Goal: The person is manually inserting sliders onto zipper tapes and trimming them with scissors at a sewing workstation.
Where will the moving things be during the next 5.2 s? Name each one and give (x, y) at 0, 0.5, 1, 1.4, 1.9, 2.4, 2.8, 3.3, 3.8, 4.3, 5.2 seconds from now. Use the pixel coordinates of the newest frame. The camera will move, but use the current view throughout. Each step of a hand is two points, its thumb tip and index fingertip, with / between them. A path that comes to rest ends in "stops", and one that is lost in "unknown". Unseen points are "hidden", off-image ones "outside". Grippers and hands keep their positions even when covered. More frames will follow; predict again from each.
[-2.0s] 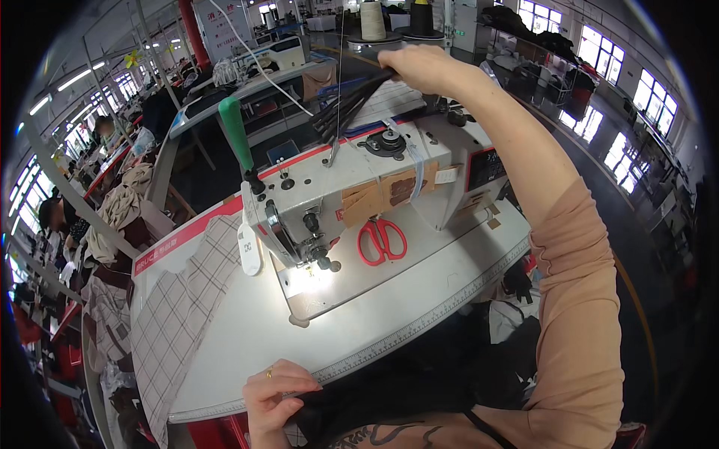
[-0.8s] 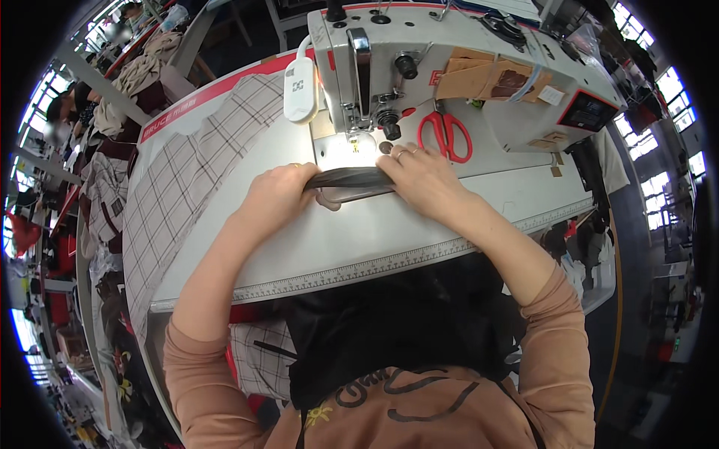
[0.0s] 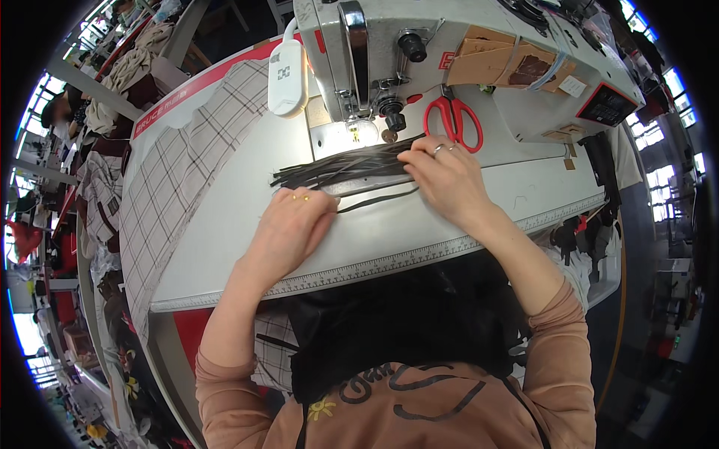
single black fabric strip: (376, 200) (370, 201) (346, 232) (348, 232) (359, 222) (364, 224) (353, 214) (351, 212) (355, 241) (362, 253) (377, 238)
left hand: (330, 217)/(327, 213) (326, 221)/(322, 214) (352, 220)/(349, 220) (340, 206)/(348, 215) (323, 196)/(347, 193) (340, 205)/(356, 196) (347, 202)/(358, 194) (334, 198)/(349, 192) (327, 197)/(343, 192) (365, 231)/(367, 205) (379, 242)/(382, 210)
right hand: (412, 169)/(409, 158) (377, 213)/(367, 214) (376, 214)/(368, 219) (369, 226)/(365, 234) (361, 222)/(353, 239) (356, 216)/(351, 230) (359, 223)/(356, 230) (362, 225)/(358, 230) (403, 227)/(393, 226) (381, 230)/(366, 208) (387, 217)/(382, 212)

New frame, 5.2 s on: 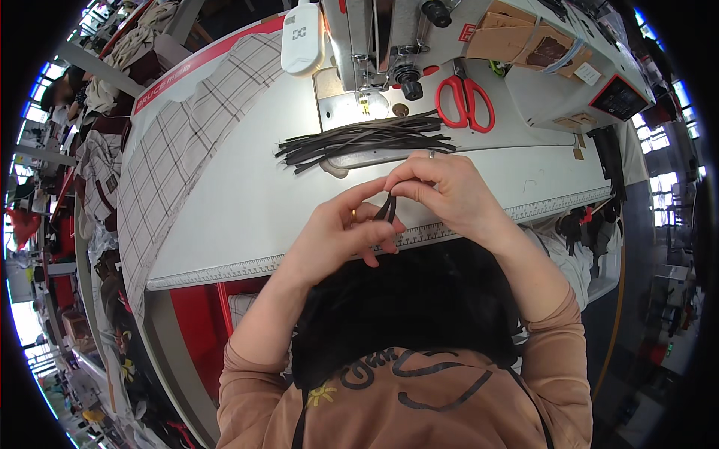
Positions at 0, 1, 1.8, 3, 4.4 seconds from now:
single black fabric strip: (386, 212) (385, 212) (387, 201) (393, 210) (390, 193)
red-handled scissors: (461, 82) (461, 82) (463, 84) (463, 82) (495, 216)
left hand: (388, 216)/(392, 184) (379, 197)/(400, 206) (388, 186)/(399, 195) (399, 188)/(409, 199) (392, 176)/(406, 185)
right hand: (397, 190)/(393, 185) (398, 186)/(398, 185) (466, 103)/(475, 90) (404, 179)/(408, 180) (512, 244)/(478, 210)

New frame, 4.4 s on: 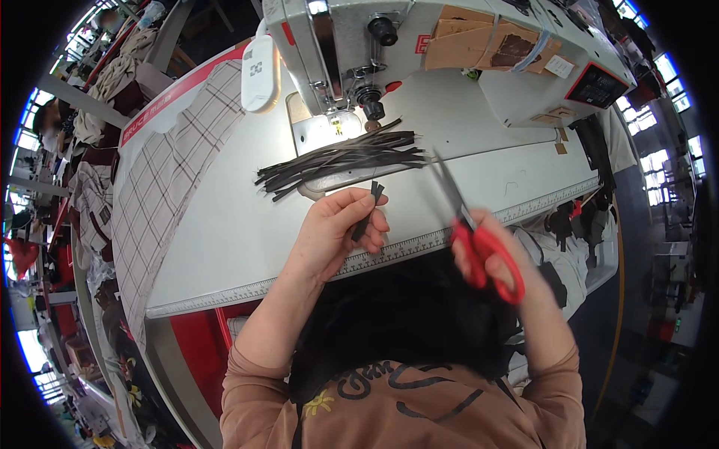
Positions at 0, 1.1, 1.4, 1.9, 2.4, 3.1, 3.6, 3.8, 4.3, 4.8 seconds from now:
bundle of black fabric strips: (340, 157) (340, 157) (340, 157) (340, 157) (340, 157) (340, 157) (340, 157) (340, 157) (352, 150) (319, 170)
single black fabric strip: (367, 211) (380, 222) (380, 224) (356, 189) (362, 201) (377, 202) (464, 153) (460, 148) (444, 159) (440, 159)
red-handled scissors: (467, 228) (441, 263) (441, 267) (442, 258) (432, 266) (445, 284) (499, 141) (490, 126) stops
left hand: (368, 194)/(383, 201) (381, 209)/(393, 221) (382, 213)/(391, 224) (345, 174)/(361, 172) (358, 179)/(372, 183) (380, 181)/(389, 189) (456, 160)/(453, 156) (451, 148)/(448, 138) (344, 158)/(342, 144) (312, 185)/(307, 166)
right hand: (491, 252)/(458, 219) (476, 269)/(420, 270) (480, 270)/(420, 274) (468, 287)/(427, 254) (422, 303)/(431, 249) (438, 297)/(446, 260) (506, 162)/(510, 131) (496, 143)/(500, 116) (460, 143)/(457, 137) (453, 137)/(451, 134)

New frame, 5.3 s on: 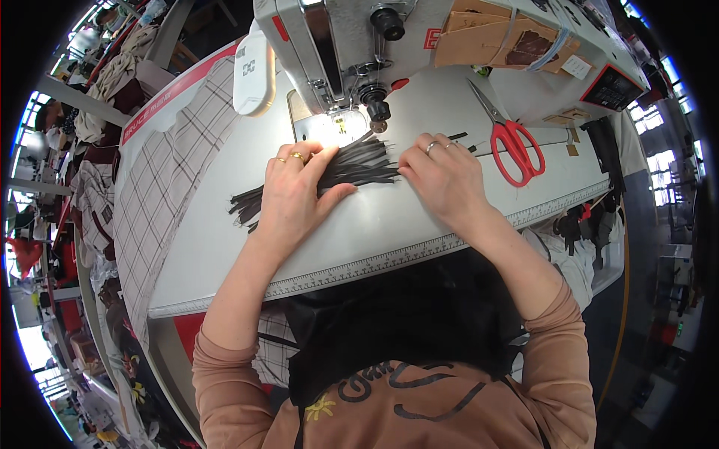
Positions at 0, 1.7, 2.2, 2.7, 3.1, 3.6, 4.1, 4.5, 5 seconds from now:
bundle of black fabric strips: (326, 175) (351, 260) (350, 262) (352, 254) (348, 246) (339, 245) (326, 236) (251, 186) (217, 170)
left hand: (347, 190)/(333, 150) (361, 226)/(381, 226) (362, 233)/(376, 238) (362, 227)/(374, 229) (357, 219)/(369, 223) (353, 226)/(362, 226) (344, 219)/(350, 221) (285, 162)/(281, 172) (247, 130)/(254, 144)
right hand: (409, 170)/(414, 166) (394, 220)/(380, 218) (380, 228)/(374, 227) (378, 222)/(376, 223) (380, 213)/(378, 220) (377, 218)/(367, 223) (366, 203)/(360, 211) (364, 197)/(357, 201) (392, 214)/(383, 215)

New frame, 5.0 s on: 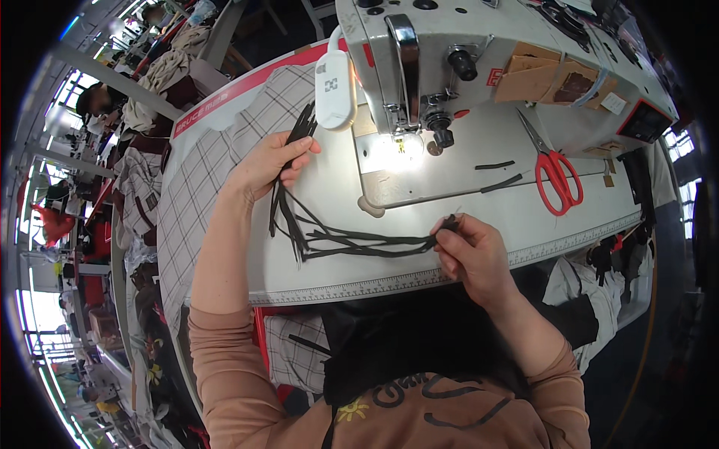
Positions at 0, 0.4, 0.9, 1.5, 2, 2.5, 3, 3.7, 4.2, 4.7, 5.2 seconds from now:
bundle of black fabric strips: (280, 174) (267, 168) (263, 167) (287, 161) stops
small bunch of black strips: (388, 241) (434, 263) (457, 257) (436, 237) (433, 236) (386, 243) (381, 265) (413, 274) stops
left hand: (309, 139)/(314, 153) (303, 137)/(305, 149) (282, 122)/(290, 132) (312, 166)/(309, 144) (319, 233)/(319, 228) (322, 226)/(323, 211) (340, 209)/(353, 220) (404, 255)/(417, 274) (411, 259)/(431, 275) (410, 260)/(428, 276) (410, 265)/(427, 281)
right hand: (442, 232)/(434, 233) (471, 251)/(470, 257) (499, 238)/(494, 247) (481, 206)/(473, 206) (486, 201)/(476, 202) (398, 219)/(380, 218) (391, 240)/(381, 246) (421, 260)/(424, 256) (428, 255)/(419, 245) (429, 252)/(421, 244) (425, 254)/(414, 243)

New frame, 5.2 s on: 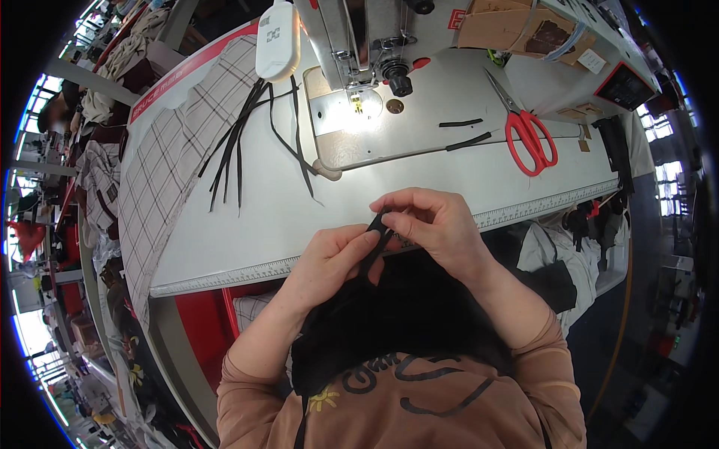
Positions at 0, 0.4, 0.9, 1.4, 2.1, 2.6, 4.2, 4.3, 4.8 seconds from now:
small bunch of black strips: (374, 245) (376, 241) (374, 241) (364, 228) (368, 234) (368, 236) (367, 236) (368, 235) (371, 230)
left hand: (374, 232)/(393, 248) (366, 226)/(382, 250) (366, 226)/(374, 238) (368, 222)/(378, 241) (363, 222)/(375, 237) (366, 223)/(384, 235) (371, 224)/(379, 247) (369, 224)/(379, 250) (374, 233)/(379, 230)
right hand: (389, 219)/(377, 208) (394, 215)/(381, 212) (389, 217)/(376, 213) (390, 200)/(379, 196) (384, 222)/(383, 220) (382, 218)/(378, 216) stops

